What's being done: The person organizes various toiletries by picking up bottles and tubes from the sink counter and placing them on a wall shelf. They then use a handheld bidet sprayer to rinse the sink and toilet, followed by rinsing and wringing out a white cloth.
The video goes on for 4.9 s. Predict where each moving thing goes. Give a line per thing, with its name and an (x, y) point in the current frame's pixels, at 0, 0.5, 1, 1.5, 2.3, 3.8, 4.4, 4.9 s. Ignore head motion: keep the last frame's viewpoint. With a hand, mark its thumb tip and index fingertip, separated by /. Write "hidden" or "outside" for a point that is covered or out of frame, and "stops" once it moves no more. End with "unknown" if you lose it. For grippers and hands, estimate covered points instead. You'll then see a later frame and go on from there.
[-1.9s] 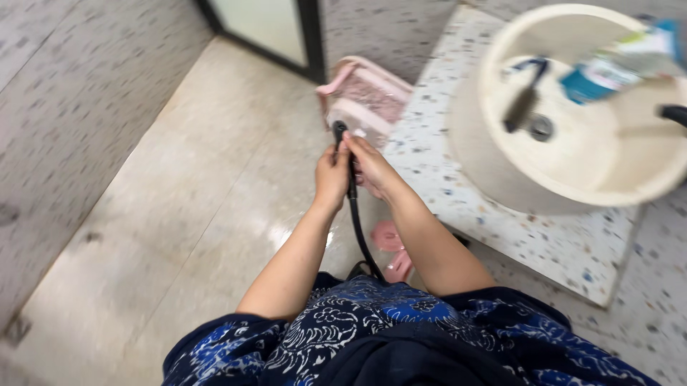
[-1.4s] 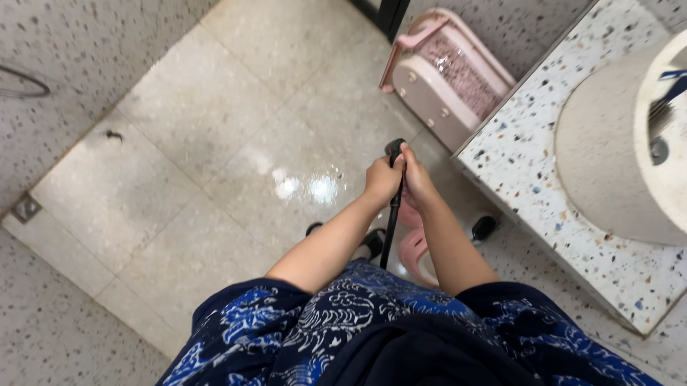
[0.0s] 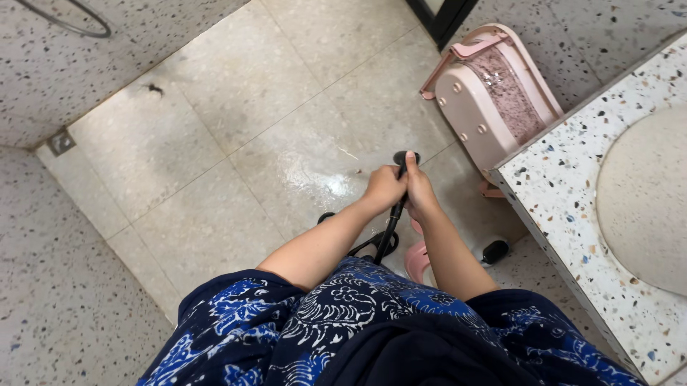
black handheld bidet sprayer: (405, 166) (459, 188) (450, 190) (437, 183) (333, 159) (221, 166) (223, 123) (201, 114)
left hand: (408, 173)/(404, 180) (439, 214)/(438, 207) (413, 201)/(411, 210) (392, 190)/(392, 197) (299, 172)/(341, 175) (167, 201)/(227, 187) (172, 157)/(225, 149) (146, 152)/(205, 145)
right hand: (414, 154)/(394, 168) (455, 172)/(442, 192) (449, 175)/(440, 196) (439, 170)/(431, 191) (319, 153)/(338, 177) (204, 158)/(229, 185) (204, 120)/(231, 146) (186, 109)/(212, 137)

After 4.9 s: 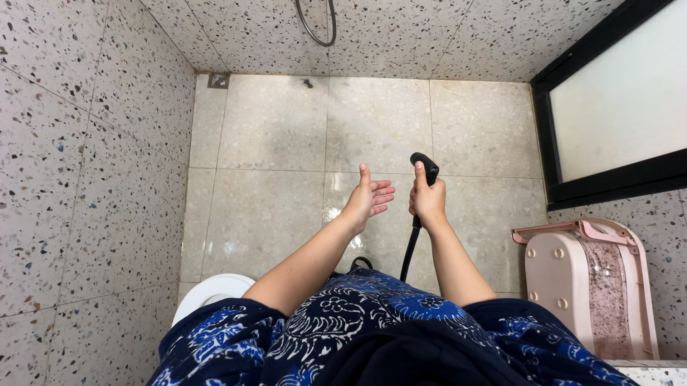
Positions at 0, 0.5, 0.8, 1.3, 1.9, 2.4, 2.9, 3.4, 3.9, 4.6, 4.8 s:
black handheld bidet sprayer: (427, 172) (418, 165) (409, 164) (408, 161) (414, 158) (387, 162) (355, 161) (367, 153) (361, 155) (341, 160) (350, 157)
left hand: (362, 165)/(390, 183) (351, 164)/(380, 182) (348, 163)/(377, 180) (345, 162)/(374, 179) (345, 163)/(374, 180) (345, 164)/(365, 176) (353, 169)/(358, 173) (370, 164)/(371, 163) (365, 165)/(365, 167) (348, 169)/(345, 168) (355, 167)/(355, 166)
right hand: (419, 161)/(421, 190) (410, 156)/(413, 184) (400, 155)/(404, 184) (398, 153)/(401, 180) (405, 150)/(409, 177) (378, 157)/(380, 182) (343, 160)/(347, 177) (355, 151)/(357, 169) (349, 153)/(352, 175) (329, 160)/(334, 182) (337, 156)/(341, 175)

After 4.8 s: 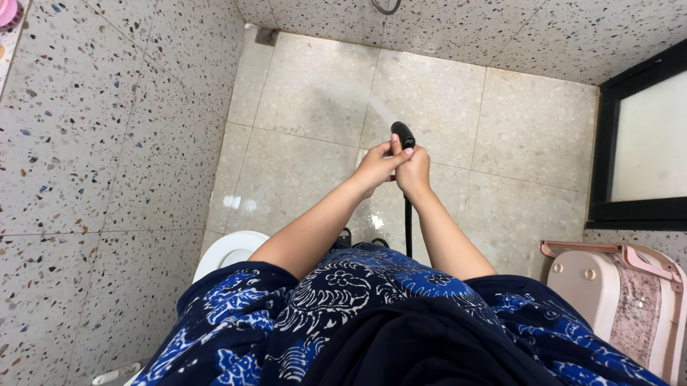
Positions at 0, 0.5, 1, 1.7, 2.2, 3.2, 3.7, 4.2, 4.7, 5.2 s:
black handheld bidet sprayer: (405, 138) (416, 136) (414, 136) (413, 135) (435, 145) (607, 329) outside outside outside outside
left hand: (410, 150)/(407, 149) (419, 149)/(414, 148) (417, 149)/(413, 146) (417, 149)/(411, 144) (437, 155)/(435, 156) (595, 334)/(586, 333) outside outside outside outside
right hand: (393, 136)/(391, 155) (404, 133)/(398, 153) (402, 133)/(397, 154) (402, 133)/(395, 153) (424, 141)/(419, 161) (610, 318)/(584, 323) outside outside outside outside

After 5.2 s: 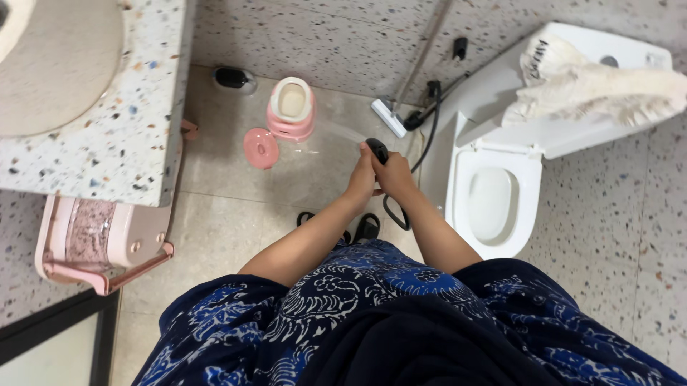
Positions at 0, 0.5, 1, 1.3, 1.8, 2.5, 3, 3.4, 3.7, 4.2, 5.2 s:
black handheld bidet sprayer: (379, 152) (464, 163) (493, 142) (522, 166) (573, 208) (586, 226) (597, 226) (597, 227) (583, 224) (587, 228) (609, 222)
left hand: (362, 146)/(382, 152) (450, 152)/(463, 168) (498, 149)/(488, 152) (525, 173)/(514, 178) (544, 189)/(538, 205) (547, 218)/(536, 220) (536, 211)/(535, 211) (557, 203)/(555, 209) (577, 229)/(560, 226) (601, 234)/(570, 236) (617, 224)/(587, 229)
right hand: (368, 152)/(375, 169) (456, 157)/(450, 179) (489, 140)/(480, 159) (521, 163)/(507, 186) (575, 196)/(548, 212) (593, 214)/(559, 229) (603, 214)/(569, 226) (602, 216)/(569, 228) (595, 214)/(566, 222) (573, 223)/(562, 218) (583, 224)/(577, 220)

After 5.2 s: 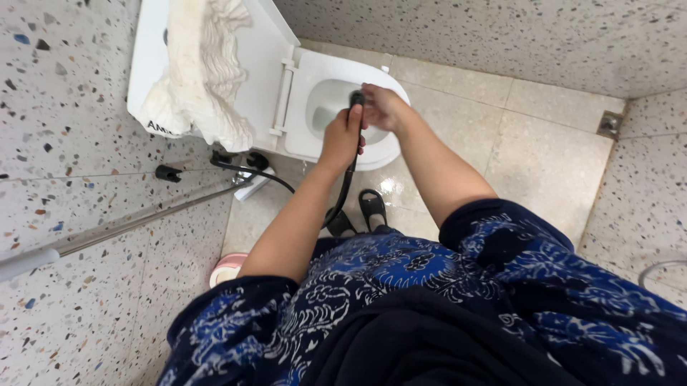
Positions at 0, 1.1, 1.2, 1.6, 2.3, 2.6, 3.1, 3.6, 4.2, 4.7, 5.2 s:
black handheld bidet sprayer: (356, 105) (305, 17) (306, 17) (413, 59) (525, 126) (499, 118) (269, 120) (229, 137) (243, 129) (302, 109) (326, 99)
white cloth: (199, 77) (199, 77) (199, 77) (199, 77) (199, 77) (199, 77) (199, 77) (199, 77) (217, 42) (329, 74) (341, 75)
left hand: (358, 105)/(364, 122) (308, 19)/(315, 42) (313, 21)/(319, 46) (413, 62)/(411, 76) (522, 131)/(513, 141) (498, 125)/(487, 137) (265, 129)/(285, 139) (228, 147)/(249, 146) (241, 142)/(263, 140) (301, 119)/(318, 123) (325, 110)/(338, 114)
right hand: (368, 84)/(361, 96) (355, 31)/(330, 26) (363, 37)/(338, 30) (424, 103)/(415, 85) (518, 133)/(514, 119) (505, 115)/(493, 104) (258, 77)/(260, 96) (225, 62)/(224, 63) outside (344, 40)/(325, 55) (357, 67)/(349, 68)

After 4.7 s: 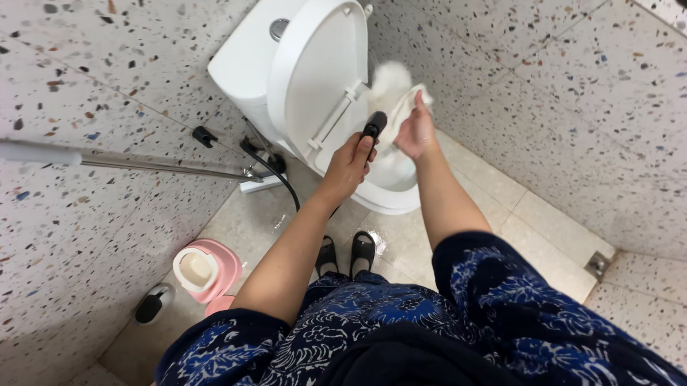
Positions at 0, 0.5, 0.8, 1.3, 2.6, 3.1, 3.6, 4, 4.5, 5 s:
black handheld bidet sprayer: (372, 129) (395, 129) (398, 132) (397, 134) (400, 128) (404, 127) (407, 127) stops
left hand: (370, 136)/(378, 146) (391, 138)/(396, 146) (396, 139)/(398, 150) (395, 141)/(397, 153) (399, 136)/(401, 147) (402, 135)/(403, 146) (406, 133)/(407, 145) stops
right hand: (421, 92)/(396, 97) (414, 119)/(406, 117) (415, 112)/(401, 108) (392, 101)/(382, 96) (418, 111)/(406, 104) (422, 110)/(400, 109) (413, 102)/(398, 101) (404, 102)/(392, 107) (414, 104)/(401, 100) (411, 101)/(400, 99)

